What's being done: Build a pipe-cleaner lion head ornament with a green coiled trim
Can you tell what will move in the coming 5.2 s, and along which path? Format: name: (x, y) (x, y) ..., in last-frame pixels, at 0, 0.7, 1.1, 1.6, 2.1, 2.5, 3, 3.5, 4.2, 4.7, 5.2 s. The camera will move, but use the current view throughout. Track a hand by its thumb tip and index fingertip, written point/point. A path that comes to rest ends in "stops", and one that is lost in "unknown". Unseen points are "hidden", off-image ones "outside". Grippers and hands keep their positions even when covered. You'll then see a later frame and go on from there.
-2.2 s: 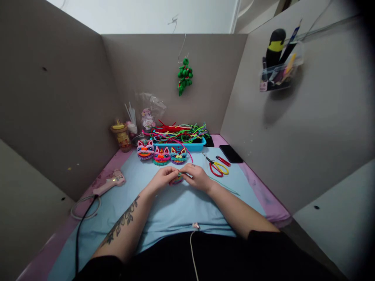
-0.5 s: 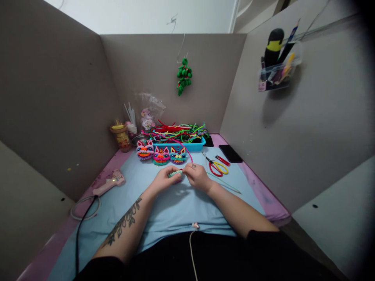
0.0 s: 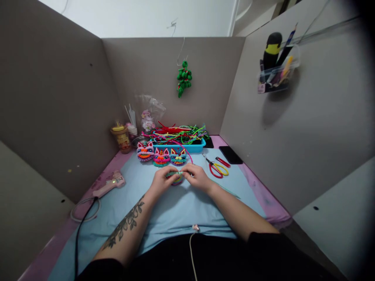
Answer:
mint green coiled pipe cleaner: (178, 173) (178, 174) (178, 173) (176, 172) (178, 170) (176, 172) (142, 159) (155, 159) (169, 165) (166, 175) (173, 160)
thin white stick: hidden hidden hidden hidden hidden (201, 152) (205, 144) (196, 163) (184, 166) (191, 158) (190, 156)
left hand: (179, 175)/(178, 173) (180, 176)/(180, 174) (179, 176)/(181, 173) (179, 174)/(177, 172) (177, 171)/(180, 170) (175, 175)/(178, 169) (141, 158)/(138, 152) (155, 159)/(152, 156) (171, 168)/(169, 164) (173, 174)/(171, 174) (167, 166)/(167, 163)
right hand: (183, 173)/(181, 174) (182, 174)/(182, 177) (182, 173)/(181, 176) (201, 161)/(201, 159) (206, 166)/(205, 160) (208, 159)/(208, 153) (207, 156)/(207, 147) (192, 165)/(191, 166) (179, 172)/(178, 165) (185, 165)/(185, 167) (188, 165)/(185, 166)

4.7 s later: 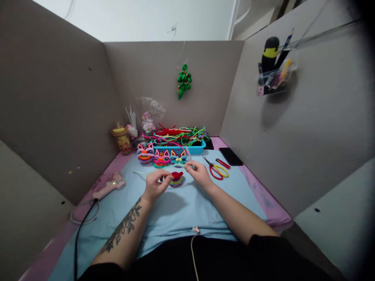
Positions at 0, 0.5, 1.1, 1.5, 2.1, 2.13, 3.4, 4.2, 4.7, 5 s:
mint green coiled pipe cleaner: (166, 176) (173, 161) (180, 165) (179, 166) (174, 165) (175, 165) (183, 165) (184, 167) (151, 151) (139, 149)
thin white stick: (191, 159) (190, 157) (175, 170) (173, 169) (173, 169) (173, 169) (176, 173) (177, 173) (204, 155) hidden
left hand: (173, 176)/(171, 175) (167, 167)/(167, 164) (175, 172)/(173, 170) (176, 173)/(175, 173) (175, 174)/(176, 173) (176, 174)/(176, 173) (176, 175)/(178, 173) (178, 174)/(179, 175) (152, 161)/(154, 162) (144, 159)/(145, 160)
right hand: (185, 166)/(185, 168) (188, 167)/(185, 167) (177, 175)/(173, 171) (178, 173)/(177, 172) (180, 172)/(178, 170) (180, 172)/(178, 171) (180, 169)/(181, 171) (180, 173)/(180, 171) (197, 160)/(197, 151) (201, 166)/(200, 162)

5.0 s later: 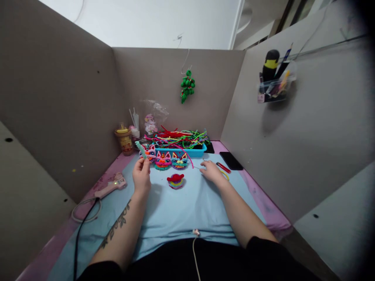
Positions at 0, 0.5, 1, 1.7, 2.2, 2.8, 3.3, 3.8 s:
mint green coiled pipe cleaner: (142, 150) (122, 157) (158, 185) stops
blue lion head ornament: (180, 161) (179, 161) (180, 162) (182, 153) (185, 161) (184, 164) stops
left hand: (147, 159)/(147, 161) (134, 159)/(134, 163) (156, 177)/(158, 176) (159, 149)/(160, 150) (161, 156)/(162, 157) (148, 145)/(145, 140) (155, 149)/(152, 148) (149, 144)/(148, 146)
right hand: (202, 169)/(201, 165) (183, 158)/(181, 154) (182, 155)/(180, 156) (185, 145)/(185, 145) (186, 153)/(186, 153) (210, 179)/(202, 180) (189, 149)/(191, 144) (184, 169)/(181, 155)

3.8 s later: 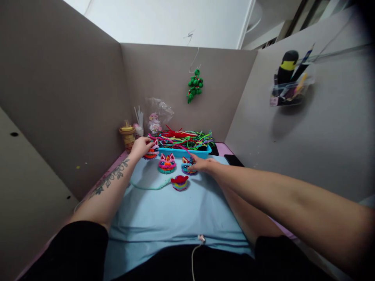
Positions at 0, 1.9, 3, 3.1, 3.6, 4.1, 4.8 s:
mint green coiled pipe cleaner: (162, 185) (162, 185) (162, 185) (162, 185) (162, 185) (162, 185) (168, 177)
light pink lion head with orange mouth: (151, 151) (138, 156) (146, 154) (146, 154) (152, 153) stops
hot pink pipe cleaner: (188, 149) (184, 158) (188, 157) (189, 157) (189, 156) (189, 158) (193, 161)
right hand: (188, 170)/(186, 156) (193, 170)/(194, 169) (200, 165)/(201, 163) (200, 165)/(200, 163) (199, 166)/(198, 164) (201, 166)/(198, 165) (183, 192)/(179, 175)

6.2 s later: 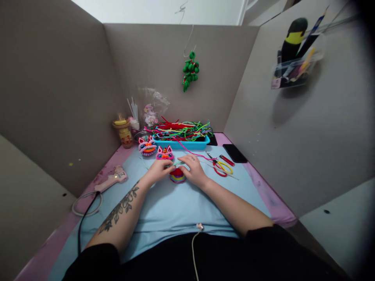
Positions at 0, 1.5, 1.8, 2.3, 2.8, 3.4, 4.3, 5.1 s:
mint green coiled pipe cleaner: (176, 163) (176, 167) (177, 159) (164, 148) (166, 150) (167, 154) (181, 161) (178, 161)
hot pink pipe cleaner: (190, 152) (190, 152) (185, 147) (189, 147) (176, 131) (170, 131) stops
left hand: (175, 168)/(174, 170) (175, 169)/(176, 171) (171, 164)/(171, 165) (158, 155)/(158, 155) (160, 157)/(160, 157) (159, 154)/(159, 152) (171, 162)/(174, 160) unknown
right hand: (181, 167)/(177, 160) (179, 170)/(177, 170) (190, 153)/(189, 153) (200, 149)/(199, 149) (181, 122)/(181, 120) (195, 154)/(194, 154) (191, 159)/(188, 160) (194, 162)/(190, 165)

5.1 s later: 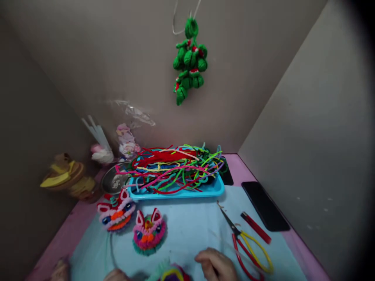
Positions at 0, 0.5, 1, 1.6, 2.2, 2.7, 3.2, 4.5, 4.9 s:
mint green coiled pipe cleaner: (168, 270) (164, 272) outside (154, 280) outside outside outside outside outside
right hand: (201, 261)/(194, 262) (197, 278)/(190, 272) (201, 262)/(194, 255) outside/(187, 265) (194, 247)/(187, 242) (194, 244)/(188, 242) (209, 254)/(202, 246) unknown

